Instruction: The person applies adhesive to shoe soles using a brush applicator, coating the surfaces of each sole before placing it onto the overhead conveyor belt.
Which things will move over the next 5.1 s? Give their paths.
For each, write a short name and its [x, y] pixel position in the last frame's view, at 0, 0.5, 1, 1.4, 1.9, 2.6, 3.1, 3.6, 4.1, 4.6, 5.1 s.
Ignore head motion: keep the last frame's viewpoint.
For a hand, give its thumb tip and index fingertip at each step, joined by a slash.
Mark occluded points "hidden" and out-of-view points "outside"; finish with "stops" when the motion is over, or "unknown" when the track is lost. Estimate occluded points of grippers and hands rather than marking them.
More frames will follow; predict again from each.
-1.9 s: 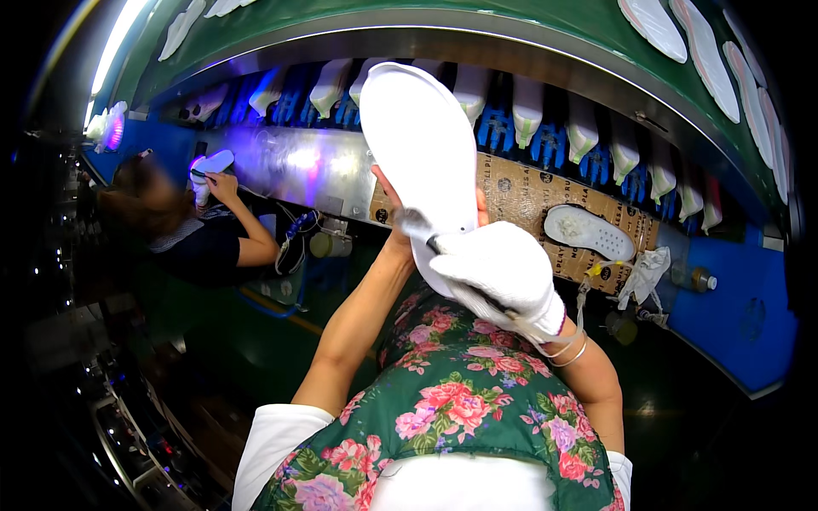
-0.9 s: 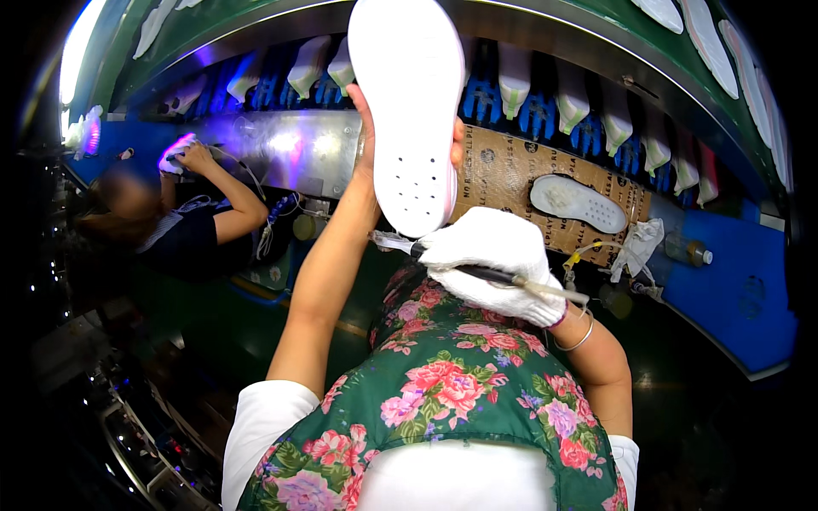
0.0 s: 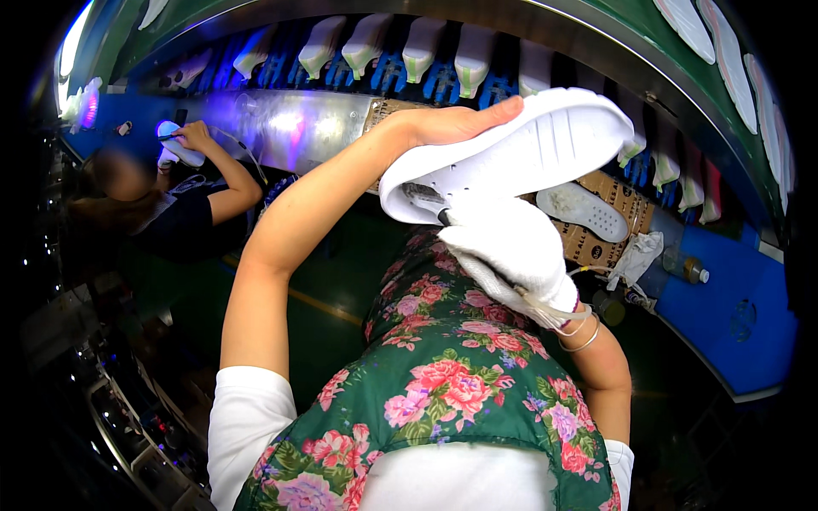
adhesive brush with feed tube: [470, 243] [476, 242] [481, 242] [473, 245] [561, 181] [543, 227] [570, 173] [549, 179] [533, 193] [500, 208] [529, 209]
white shoe sole: [509, 156] [489, 165] [489, 144] [486, 152] [487, 157] [491, 162] [517, 157] [515, 162] [490, 125] [495, 104] [505, 83]
left hand: [515, 94]/[511, 135] [542, 126]/[503, 140] [531, 94]/[505, 123] [527, 101]/[509, 129] [483, 136]/[522, 153] [420, 178]/[495, 143] [454, 171]/[524, 158] [460, 178]/[523, 169] [422, 141]/[507, 128] [417, 113]/[525, 115] [409, 96]/[519, 85]
right hand: [461, 249]/[449, 233] [464, 252]/[459, 235] [469, 254]/[469, 235] [462, 253]/[457, 237] [550, 183]/[556, 162] [530, 233]/[538, 214] [557, 189]/[565, 151] [535, 195]/[548, 167] [516, 193]/[530, 168] [488, 208]/[487, 190] [510, 218]/[514, 199]

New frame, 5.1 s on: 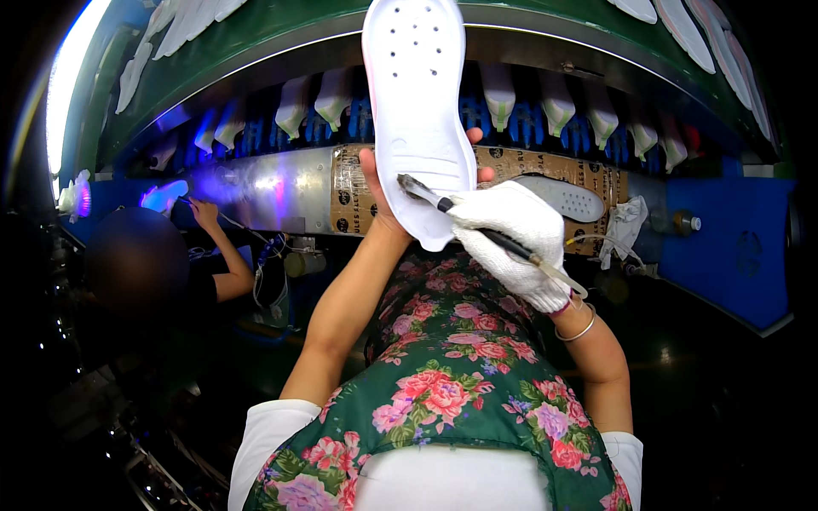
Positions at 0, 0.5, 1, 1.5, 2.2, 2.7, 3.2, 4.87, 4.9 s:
adhesive brush with feed tube: [476, 224] [457, 273] [467, 249] [531, 211] [511, 232] [548, 202] [435, 216] [380, 266] [378, 271]
white shoe sole: [418, 118] [460, 109] [484, 116] [467, 140] outside stops
white shoe sole: outside outside outside outside outside [266, 150] [417, 246] [344, 176] [340, 175]
left hand: [349, 149]/[448, 107] [342, 115]/[477, 106] [371, 102]/[482, 111] [363, 155]/[467, 125] outside [167, 198]/[150, 191] [349, 217]/[423, 200] [297, 191]/[400, 174] [295, 189]/[399, 173]
right hand: [462, 236]/[457, 219] [449, 287]/[441, 272] [455, 261]/[453, 244] [519, 222]/[523, 197] [511, 230]/[509, 216] [563, 201]/[551, 182] [431, 230]/[430, 206] [392, 262]/[367, 251] [393, 259]/[369, 248]

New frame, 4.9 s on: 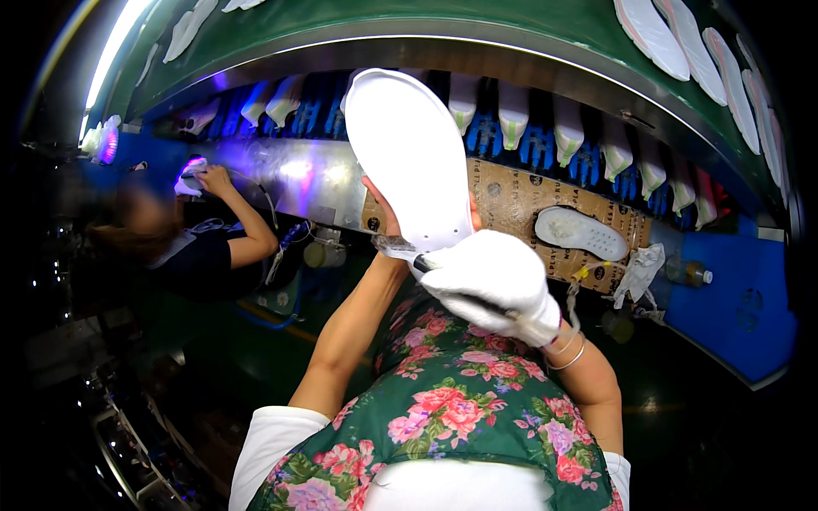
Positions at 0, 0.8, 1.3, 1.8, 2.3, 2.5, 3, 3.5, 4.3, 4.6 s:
adhesive brush with feed tube: [447, 280] [451, 274] [451, 292] [453, 271] [469, 259] [474, 263] [466, 265] [541, 203] [531, 249] [532, 197]
white shoe sole: [413, 172] [404, 152] [448, 152] [487, 188] [476, 196] [469, 190] [465, 178] [477, 175] [470, 177] [476, 182]
left hand: [361, 176]/[471, 184] [334, 145]/[449, 145] [372, 114]/[477, 125] [492, 133]/[501, 172] [516, 156]/[493, 173] [516, 144]/[493, 169] [487, 124]/[494, 159] [466, 161]/[498, 164] [396, 194]/[497, 164] [485, 193]/[510, 183]
right hand: [460, 270]/[446, 256] [447, 289]/[436, 280] [447, 302]/[441, 292] [451, 280]/[437, 270] [461, 267]/[455, 253] [463, 273]/[458, 259] [458, 273]/[458, 259] [530, 202]/[532, 183] [514, 254]/[525, 234] [518, 216]/[517, 177]

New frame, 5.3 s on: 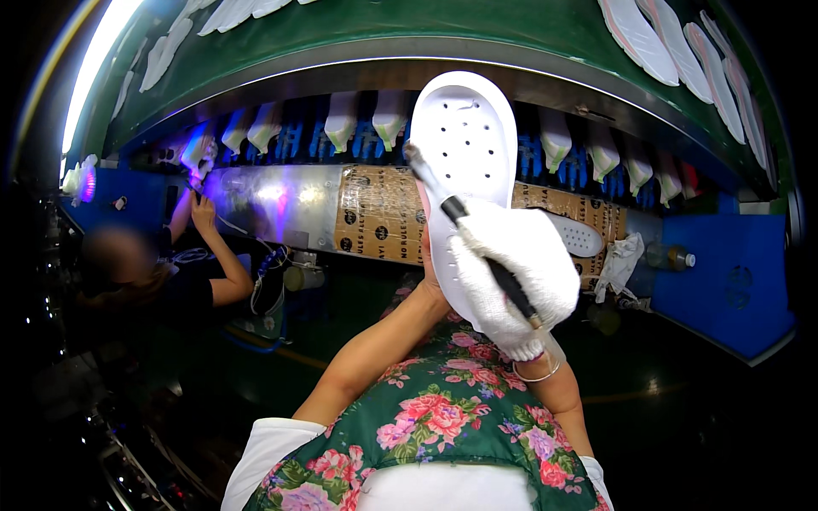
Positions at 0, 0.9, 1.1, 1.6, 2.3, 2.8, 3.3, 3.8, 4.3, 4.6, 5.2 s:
adhesive brush with feed tube: [474, 238] [480, 240] [452, 252] [483, 252] [470, 280] [477, 297] [474, 294] [462, 319] [538, 218] [573, 250] [535, 263]
white shoe sole: [463, 198] [447, 183] [446, 167] [433, 165] [436, 159] [432, 171] [494, 173] [502, 174] [472, 190] [462, 183] [584, 15]
white shoe sole: hidden hidden hidden hidden hidden hidden hidden hidden outside outside [322, 44]
left hand: [420, 216]/[476, 195] [410, 191]/[475, 171] [405, 184]/[480, 173] [387, 178]/[477, 163] [373, 182]/[481, 159] [360, 171]/[478, 161] [379, 135]/[501, 145] [399, 125]/[506, 146] [409, 163]/[486, 161] [341, 185]/[469, 152] outside
right hand: [462, 246]/[469, 224] [471, 244]/[476, 225] [456, 251]/[451, 235] [468, 259]/[472, 244] [464, 288]/[460, 276] [473, 308]/[472, 292] [473, 309]/[463, 298] [458, 330]/[452, 318] [531, 227]/[536, 210] [568, 260]/[574, 236] [535, 261]/[538, 249]

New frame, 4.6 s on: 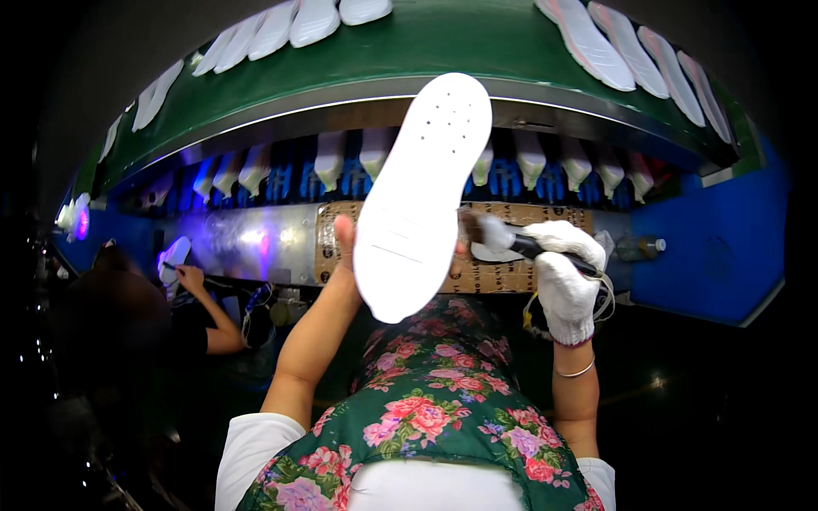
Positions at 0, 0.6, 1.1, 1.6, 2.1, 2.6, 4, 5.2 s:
adhesive brush with feed tube: [537, 249] [513, 274] [515, 249] [440, 262] [430, 243] [409, 261] [396, 312] [400, 306]
white shoe sole: [422, 198] [542, 56] stops
white shoe sole: [366, 9] [313, 89] [290, 136] [412, 305] [407, 269] [402, 262] [350, 215] [405, 254]
left hand: [323, 212]/[435, 175] [465, 31]/[443, 26] [204, 158]/[198, 141] [380, 265]/[417, 260] [357, 254]/[431, 239] [351, 246]/[415, 223] [299, 210]/[381, 198] [439, 213]/[434, 240]
right hand: [534, 260]/[536, 237] [513, 273]/[515, 261] [526, 251]/[520, 237] [434, 273]/[434, 251] [428, 246]/[421, 228] [415, 272]/[401, 259] [398, 321]/[384, 306] [399, 321]/[391, 307]

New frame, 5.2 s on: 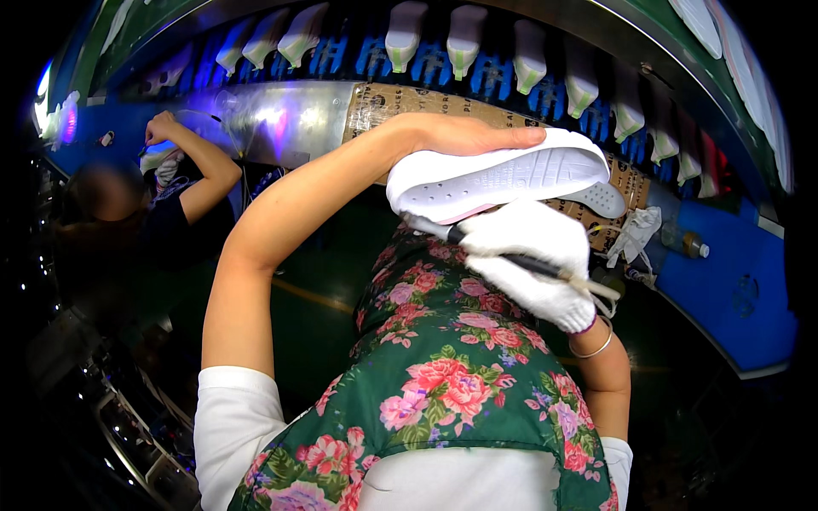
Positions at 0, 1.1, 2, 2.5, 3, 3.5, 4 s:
adhesive brush with feed tube: [483, 247] [585, 164] [552, 216] [531, 195] [537, 185] [507, 216] [508, 223]
white shoe sole: [498, 176] [505, 141] [481, 132] [486, 137] [477, 130] [471, 98] [467, 91]
left hand: [553, 138]/[512, 161] [487, 95]/[539, 138] [408, 131]/[521, 116] [447, 150]/[521, 148] [420, 133]/[514, 123] [409, 109]/[523, 114] [394, 92]/[524, 102]
right hand: [475, 265]/[474, 246] [586, 163]/[589, 141] [531, 226]/[545, 202] [509, 205]/[529, 173] [522, 197]/[531, 171] [497, 223]/[502, 203] [501, 233]/[501, 218]

